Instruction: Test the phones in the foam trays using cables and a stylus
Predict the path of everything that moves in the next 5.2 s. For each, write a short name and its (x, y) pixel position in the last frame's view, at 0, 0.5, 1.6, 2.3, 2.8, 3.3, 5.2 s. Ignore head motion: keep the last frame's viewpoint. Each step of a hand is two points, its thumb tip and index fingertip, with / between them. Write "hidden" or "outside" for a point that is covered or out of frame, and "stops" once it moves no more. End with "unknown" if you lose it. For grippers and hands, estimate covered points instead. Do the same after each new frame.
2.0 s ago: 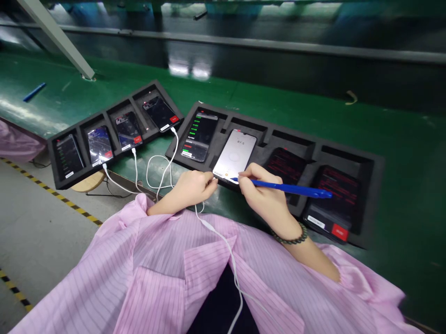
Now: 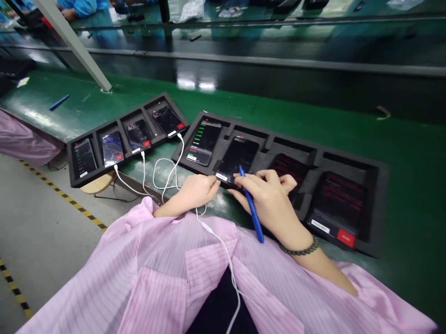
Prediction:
blue stylus: (252, 205) (252, 199) (243, 180) (242, 197) (244, 193) (354, 227) hidden
white earphone cable: (207, 227) (207, 229) (201, 231) (202, 228) (201, 228) (204, 235) (220, 220)
left hand: (217, 182)/(212, 191) (218, 182)/(215, 194) (204, 155)/(204, 160) (198, 167)/(198, 172) (202, 160)/(201, 167) (236, 203)/(230, 210) (254, 204)/(253, 202)
right hand: (235, 185)/(234, 184) (236, 180)/(234, 179) (224, 172)/(235, 168) (223, 185)/(230, 180) (225, 179)/(233, 176) (315, 199)/(306, 190) unknown

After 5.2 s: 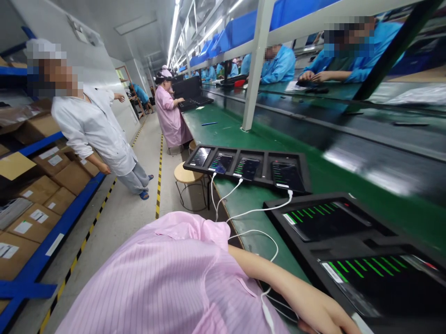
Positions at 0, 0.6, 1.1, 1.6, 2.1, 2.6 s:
white earphone cable: (268, 314) (252, 312) (244, 296) (237, 304) (240, 310) (247, 318)

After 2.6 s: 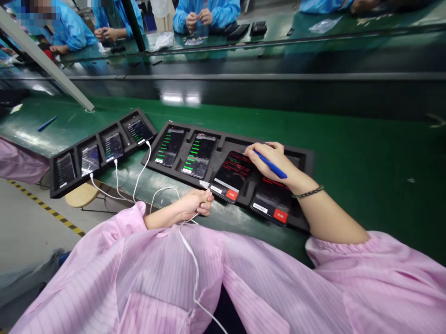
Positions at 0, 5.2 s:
white earphone cable: (185, 241) (186, 216)
black smartphone: (231, 175) (236, 165)
left hand: (213, 191)/(209, 202) outside/(166, 307)

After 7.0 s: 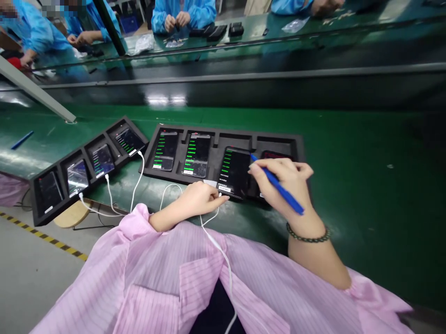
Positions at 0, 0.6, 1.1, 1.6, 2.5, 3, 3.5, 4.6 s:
blue stylus: (277, 186) (258, 190) (272, 197) (312, 199) (314, 201) (272, 189) (234, 178) (153, 148)
left hand: (227, 199)/(212, 208) (227, 198)/(213, 209) (228, 197)/(213, 208) (209, 168)/(201, 165) (206, 166)/(199, 155) (203, 152)/(199, 142) (62, 200)/(60, 192) (60, 206)/(66, 197)
right hand: (250, 165)/(248, 170) (243, 179)/(238, 181) (253, 184)/(243, 183) (300, 185)/(278, 181) (302, 189)/(278, 180) unknown

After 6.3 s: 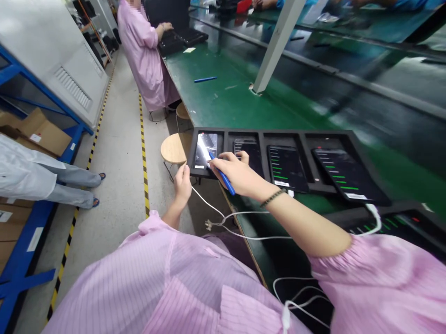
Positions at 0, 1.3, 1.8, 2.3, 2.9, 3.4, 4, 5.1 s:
blue stylus: (224, 179) (220, 146) (217, 157) (254, 157) (225, 158) (213, 146) (214, 147) (229, 172)
white earphone cable: (286, 314) (286, 314) (286, 314) (286, 314) (286, 314) (286, 314) (286, 314) (244, 285)
white charging cable: (207, 204) (202, 196) (206, 217) (210, 220) (215, 223) (212, 216) (212, 217) (207, 200)
left hand: (188, 163)/(193, 168) (180, 170)/(180, 173) (195, 179)/(197, 192) (199, 179)/(200, 193) (209, 180)/(208, 187) (210, 172)/(209, 183) (212, 174)/(211, 183) (42, 323)/(63, 302)
right hand: (217, 170)/(213, 173) (217, 143)/(220, 139) (215, 152)/(217, 154) (233, 151)/(240, 153) (218, 157)/(218, 156) (208, 140)/(210, 141) (209, 141)/(209, 141) (219, 166)/(226, 168)

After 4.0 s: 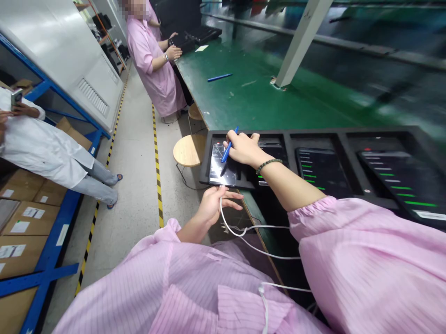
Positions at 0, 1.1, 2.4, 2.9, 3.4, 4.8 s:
blue stylus: (229, 150) (248, 179) (248, 189) (379, 230) outside (391, 184)
white earphone cable: (263, 291) (256, 312) (260, 276) (268, 301) outside outside
white charging cable: (229, 228) (223, 213) stops
left hand: (228, 181)/(226, 190) outside/(74, 322) (196, 205)/(207, 219) (209, 217)/(213, 234) (302, 224)/(279, 220) (310, 182)/(297, 184)
right hand: (224, 145)/(224, 144) (235, 172)/(243, 175) (236, 178)/(240, 184) unknown

